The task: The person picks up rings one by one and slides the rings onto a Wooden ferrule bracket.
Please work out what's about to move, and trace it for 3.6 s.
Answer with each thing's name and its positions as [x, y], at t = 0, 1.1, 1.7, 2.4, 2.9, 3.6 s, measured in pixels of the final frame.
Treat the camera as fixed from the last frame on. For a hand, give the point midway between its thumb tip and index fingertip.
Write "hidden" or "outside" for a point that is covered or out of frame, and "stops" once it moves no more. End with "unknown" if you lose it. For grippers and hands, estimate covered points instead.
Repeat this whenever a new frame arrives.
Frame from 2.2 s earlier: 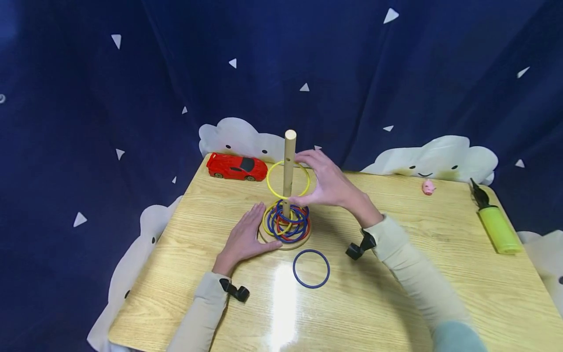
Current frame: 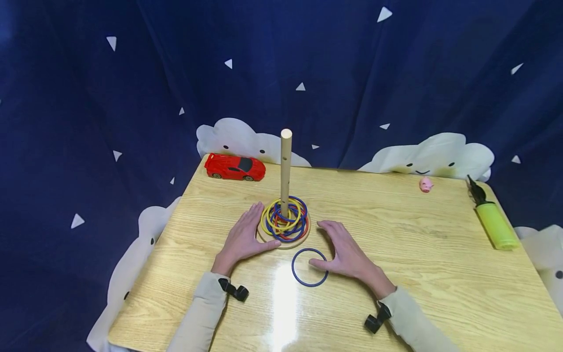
blue plastic ring: [310, 267] [310, 268] [311, 263] [319, 228] [322, 195] [305, 140]
right hand: [316, 242] [315, 270] [316, 264] [326, 228] [330, 197] [316, 143]

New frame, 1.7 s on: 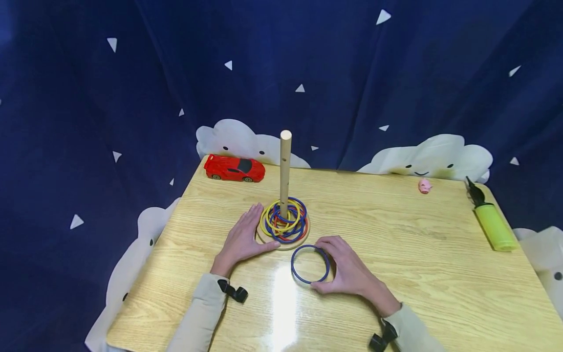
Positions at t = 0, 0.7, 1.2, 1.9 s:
blue plastic ring: [311, 264] [319, 229] [321, 196] [305, 141]
right hand: [316, 266] [325, 229] [329, 198] [315, 144]

